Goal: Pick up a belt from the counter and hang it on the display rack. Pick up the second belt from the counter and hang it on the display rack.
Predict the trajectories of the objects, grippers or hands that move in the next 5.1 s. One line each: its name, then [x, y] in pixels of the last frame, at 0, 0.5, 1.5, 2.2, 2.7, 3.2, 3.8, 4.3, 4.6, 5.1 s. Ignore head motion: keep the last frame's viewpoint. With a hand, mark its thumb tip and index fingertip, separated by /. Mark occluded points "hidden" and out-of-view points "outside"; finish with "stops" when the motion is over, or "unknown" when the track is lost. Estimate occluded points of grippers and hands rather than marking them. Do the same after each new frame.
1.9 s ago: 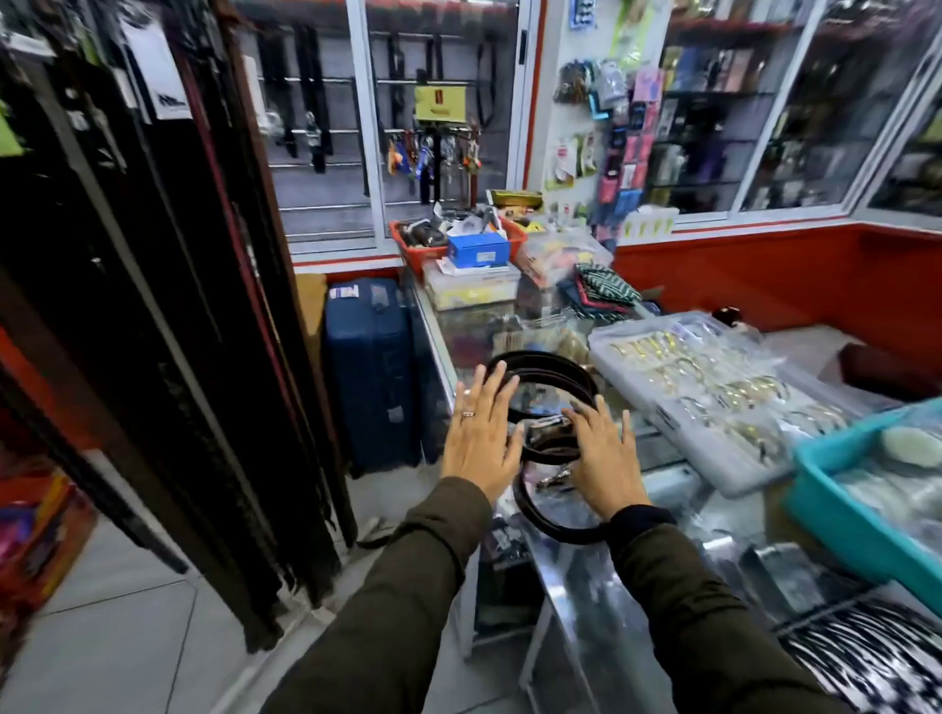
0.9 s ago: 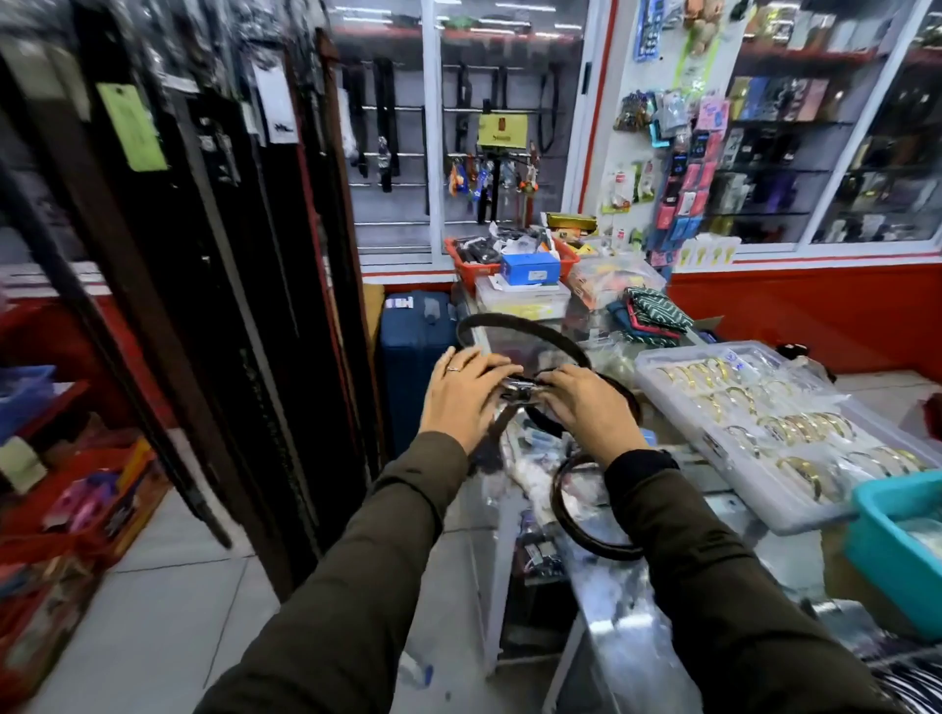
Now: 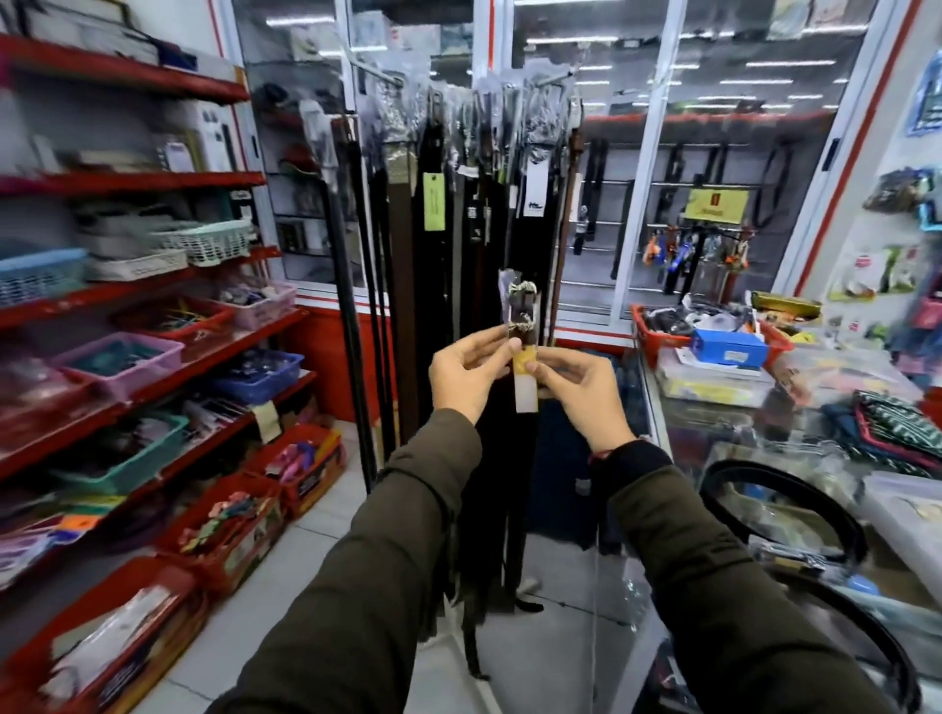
dark belt with silver buckle and pale yellow tag: [520, 456] [425, 356] [401, 314] [409, 349] stops
dark belt with wrapped buckle and yellow tag: [832, 643] [832, 643] [832, 643] [832, 643] [832, 643] [811, 638] [655, 563] [499, 518] [443, 469] [353, 337]
left hand: [515, 348]/[507, 332] [393, 184]/[389, 171] [370, 149]/[372, 141] [527, 377]/[526, 336] [731, 584]/[741, 545] outside/[810, 685] [608, 492]/[603, 477] [499, 409]/[501, 400] [436, 312]/[437, 305] [347, 106]/[350, 114]
right hand: [529, 365]/[526, 350] [418, 200]/[417, 185] [411, 168]/[404, 154] [559, 386]/[575, 348] [803, 663]/[780, 594] outside/[826, 697] [629, 530]/[641, 514] [514, 447]/[519, 426] [457, 326]/[458, 309] [368, 134]/[374, 128]

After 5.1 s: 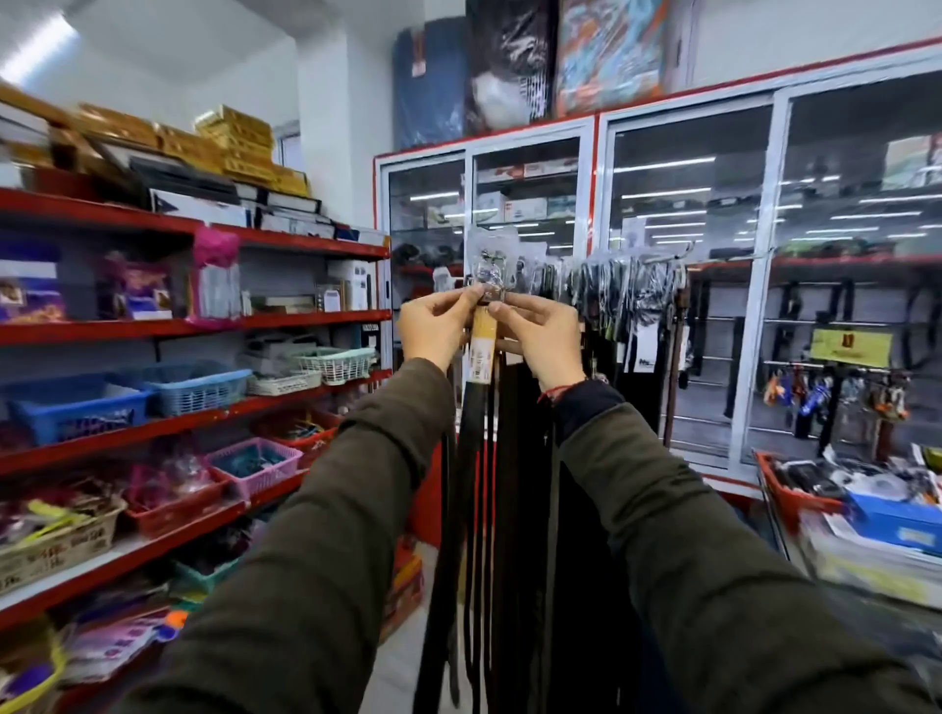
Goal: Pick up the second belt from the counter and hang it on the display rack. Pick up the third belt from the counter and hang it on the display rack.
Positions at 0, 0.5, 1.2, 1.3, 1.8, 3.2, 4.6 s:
dark belt with wrapped buckle and yellow tag: [462, 486] [481, 465] [486, 494] stops
wide black belt with wrapped buckle: outside outside outside outside outside outside [713, 472]
left hand: [480, 292]/[480, 295] [477, 274]/[476, 282] [502, 357]/[480, 328] [522, 400]/[499, 359] [695, 597]/[688, 549] [759, 627]/[747, 621] [688, 278]/[675, 281]
right hand: [494, 312]/[498, 304] [487, 289]/[495, 286] [562, 363]/[560, 341] [579, 401]/[581, 374] [735, 603]/[738, 557] [797, 683]/[802, 658] [705, 292]/[710, 286]

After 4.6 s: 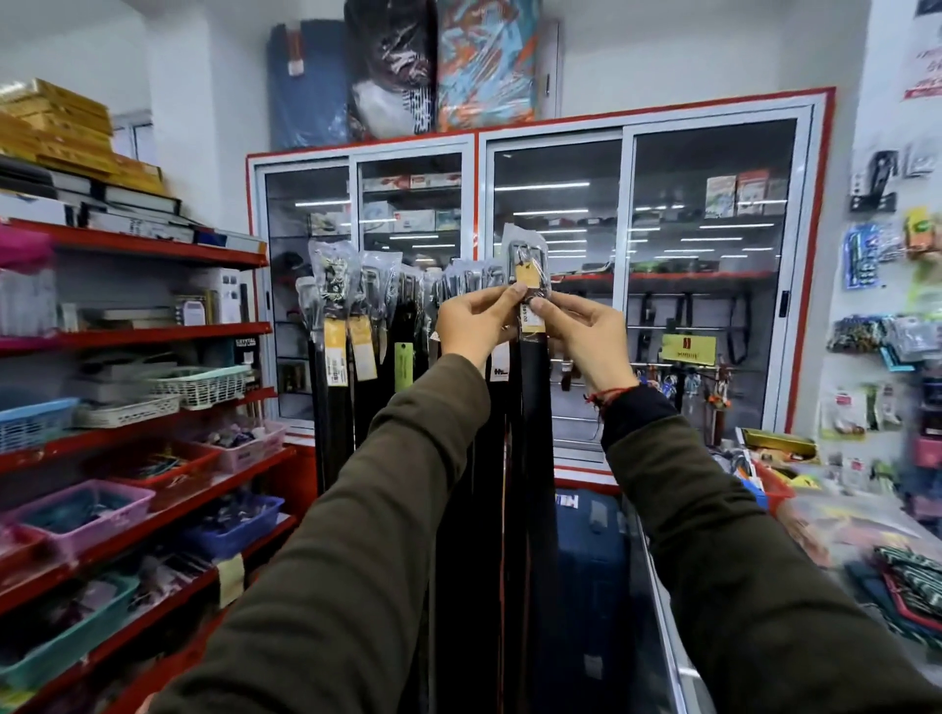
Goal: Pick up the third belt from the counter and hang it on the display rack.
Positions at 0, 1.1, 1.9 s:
wide black belt with wrapped buckle: [537, 478] [489, 415] [489, 415]
left hand: [520, 289]/[513, 292] [500, 336]/[492, 283] [319, 325]/[307, 275]
right hand: [535, 303]/[544, 297] [511, 327]/[519, 279] [338, 326]/[350, 274]

